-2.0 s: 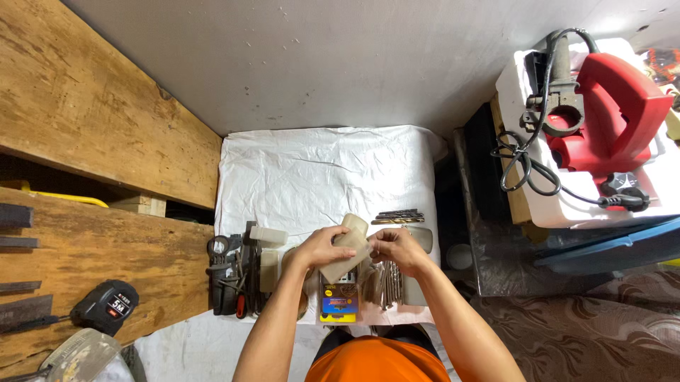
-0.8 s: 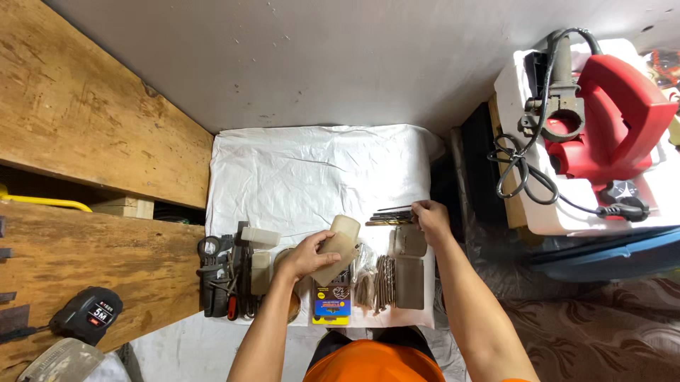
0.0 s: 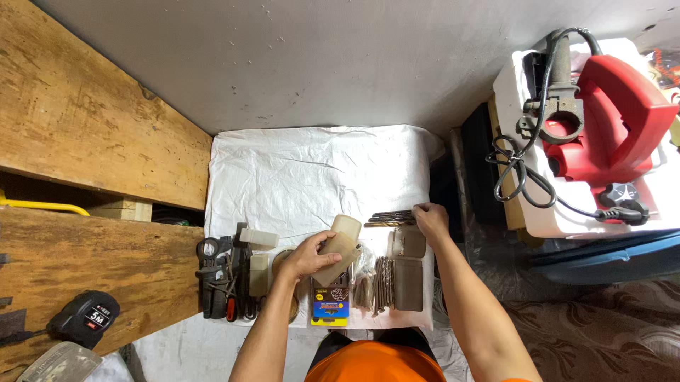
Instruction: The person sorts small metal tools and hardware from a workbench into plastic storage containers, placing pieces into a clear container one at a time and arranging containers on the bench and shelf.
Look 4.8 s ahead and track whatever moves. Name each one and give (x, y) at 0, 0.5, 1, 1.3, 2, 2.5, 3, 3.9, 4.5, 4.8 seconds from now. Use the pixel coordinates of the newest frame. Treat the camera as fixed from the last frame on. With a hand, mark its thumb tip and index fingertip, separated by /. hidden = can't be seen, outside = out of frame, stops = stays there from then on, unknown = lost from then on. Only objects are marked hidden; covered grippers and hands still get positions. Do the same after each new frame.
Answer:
metal drill bit: hidden (367, 252) (368, 252) (388, 227) (390, 207) (388, 209) (389, 211) (390, 216) (390, 216) hidden
right hand: (414, 208)/(415, 207) (370, 247)/(367, 252) (374, 245)/(373, 249) (402, 222)/(399, 225) (400, 203)/(398, 205) (398, 207)/(399, 208) (388, 216)/(385, 220) (363, 243)/(356, 249) (372, 235)/(368, 234) (393, 222)/(390, 220)

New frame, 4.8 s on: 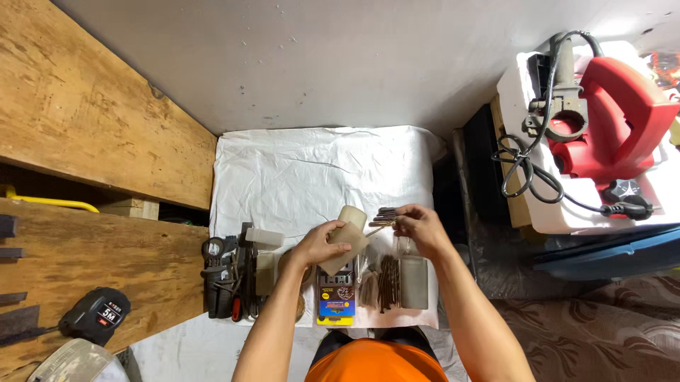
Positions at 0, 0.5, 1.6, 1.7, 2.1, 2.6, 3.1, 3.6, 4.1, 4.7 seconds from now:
translucent beige drill bit case: (343, 249) (342, 248) (345, 254) (344, 258) (336, 268) (338, 266) (341, 260) (339, 256) (341, 252) (344, 248)
metal drill bit: (379, 228) (401, 201) (397, 207) (397, 207) (397, 207) (397, 207) (397, 207) hidden hidden hidden
metal drill bit: hidden hidden hidden hidden hidden (358, 249) (365, 243) (407, 202) (401, 196) (397, 201)
left hand: (350, 249)/(344, 226) (348, 246)/(338, 223) (351, 253)/(345, 230) (352, 257)/(345, 232) (350, 265)/(341, 244) (344, 267)/(339, 240) (347, 261)/(340, 236) (346, 254)/(337, 230) (346, 250)/(336, 227) (349, 247)/(341, 224)
right hand: (399, 216)/(396, 214) (418, 199)/(417, 195) (375, 223)/(368, 228) (367, 228)/(360, 235) (358, 239)/(350, 247) (366, 248)/(363, 245) (372, 237)/(369, 233) (424, 196)/(423, 195) (414, 192)/(413, 192) (404, 204)/(402, 203)

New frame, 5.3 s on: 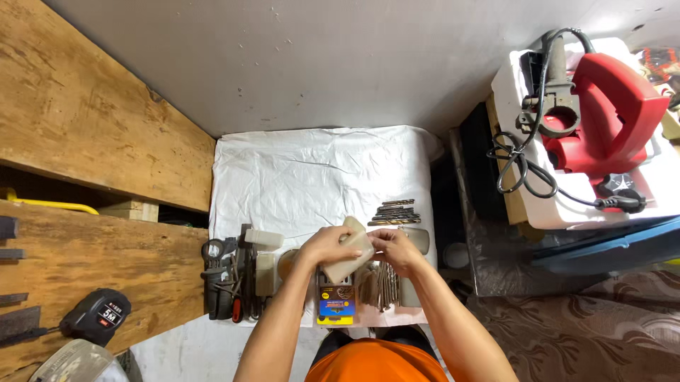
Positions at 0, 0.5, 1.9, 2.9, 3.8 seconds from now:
metal drill bit: hidden (368, 241) (398, 201) (397, 207) (397, 207)
left hand: (358, 256)/(352, 233) (350, 258)/(348, 232) (344, 256)/(338, 234) (357, 262)/(351, 238) (351, 266)/(342, 243)
right hand: (371, 237)/(364, 240) (369, 240)/(367, 242) (407, 204)/(406, 206) (374, 240)/(366, 246) (367, 252)/(363, 253)

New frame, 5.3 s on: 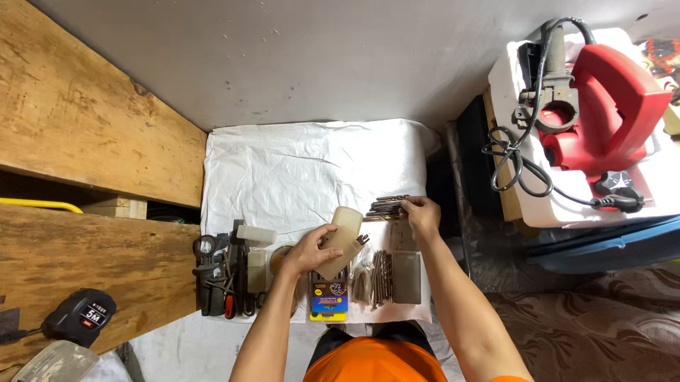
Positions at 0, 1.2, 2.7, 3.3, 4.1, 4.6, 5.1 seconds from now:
metal drill bit: (363, 239) (369, 238) (372, 233) (398, 201) (395, 200) hidden hidden
right hand: (403, 199)/(404, 200) (420, 209)/(414, 199) (378, 226)/(382, 233) (412, 198)/(409, 206) (405, 198)/(406, 201) (377, 225)/(374, 232) (364, 237)/(357, 243)

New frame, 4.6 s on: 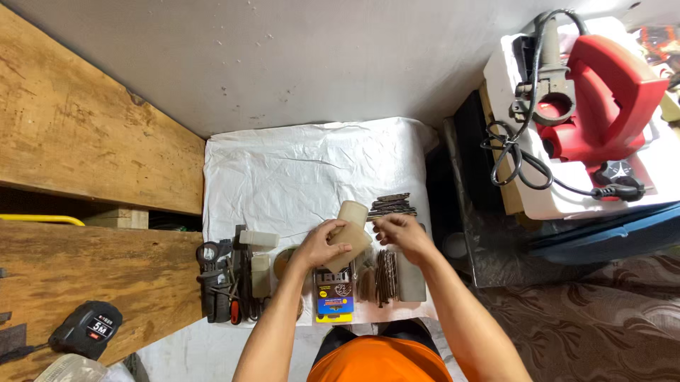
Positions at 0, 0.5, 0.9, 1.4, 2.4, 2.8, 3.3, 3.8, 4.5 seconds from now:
metal drill bit: hidden hidden hidden (380, 229) (392, 203) (391, 205) (390, 207) hidden hidden
left hand: (350, 248)/(346, 223) (358, 253)/(351, 231) (355, 254)/(347, 231) (350, 251)/(348, 228) (344, 251)/(338, 228) (346, 250)/(340, 227) (346, 251)/(341, 228) (354, 256)/(346, 231) (353, 266)/(342, 234)
right hand: (380, 222)/(378, 229) (368, 235)/(361, 241) (370, 239)/(366, 242) (395, 222)/(391, 219) (405, 208)/(403, 204) (404, 208)/(402, 203) (404, 210)/(404, 205) (364, 255)/(363, 242) (360, 266)/(359, 246)

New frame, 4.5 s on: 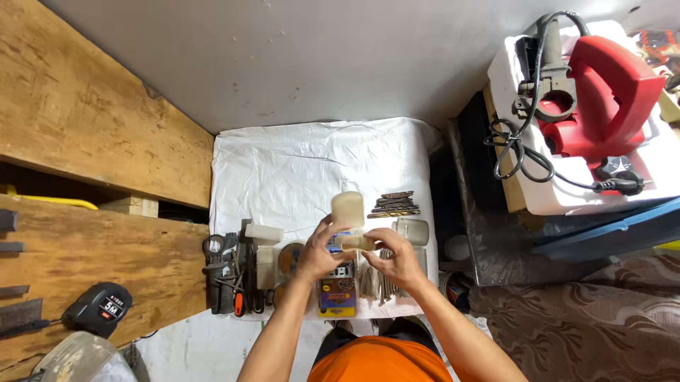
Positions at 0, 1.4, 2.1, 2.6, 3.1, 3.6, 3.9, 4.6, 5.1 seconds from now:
translucent beige drill bit case: (356, 243) (421, 208) (414, 202) (394, 202) (363, 208) (350, 208) (349, 207) (354, 207) (354, 207)
left hand: (358, 256)/(348, 224) (354, 203)/(340, 187) (352, 202)/(359, 191) (351, 204)/(357, 190) (332, 224)/(329, 189) (328, 222)/(327, 193) (327, 221)/(327, 193) (318, 229)/(315, 209) (269, 271)/(274, 261)
right hand: (365, 255)/(364, 236) (430, 203)/(440, 193) (421, 192)/(429, 182) (397, 192)/(405, 182) (360, 196)/(367, 185) (349, 197)/(357, 190) (348, 196)/(358, 187) (381, 214)/(383, 209) (313, 259)/(314, 255)

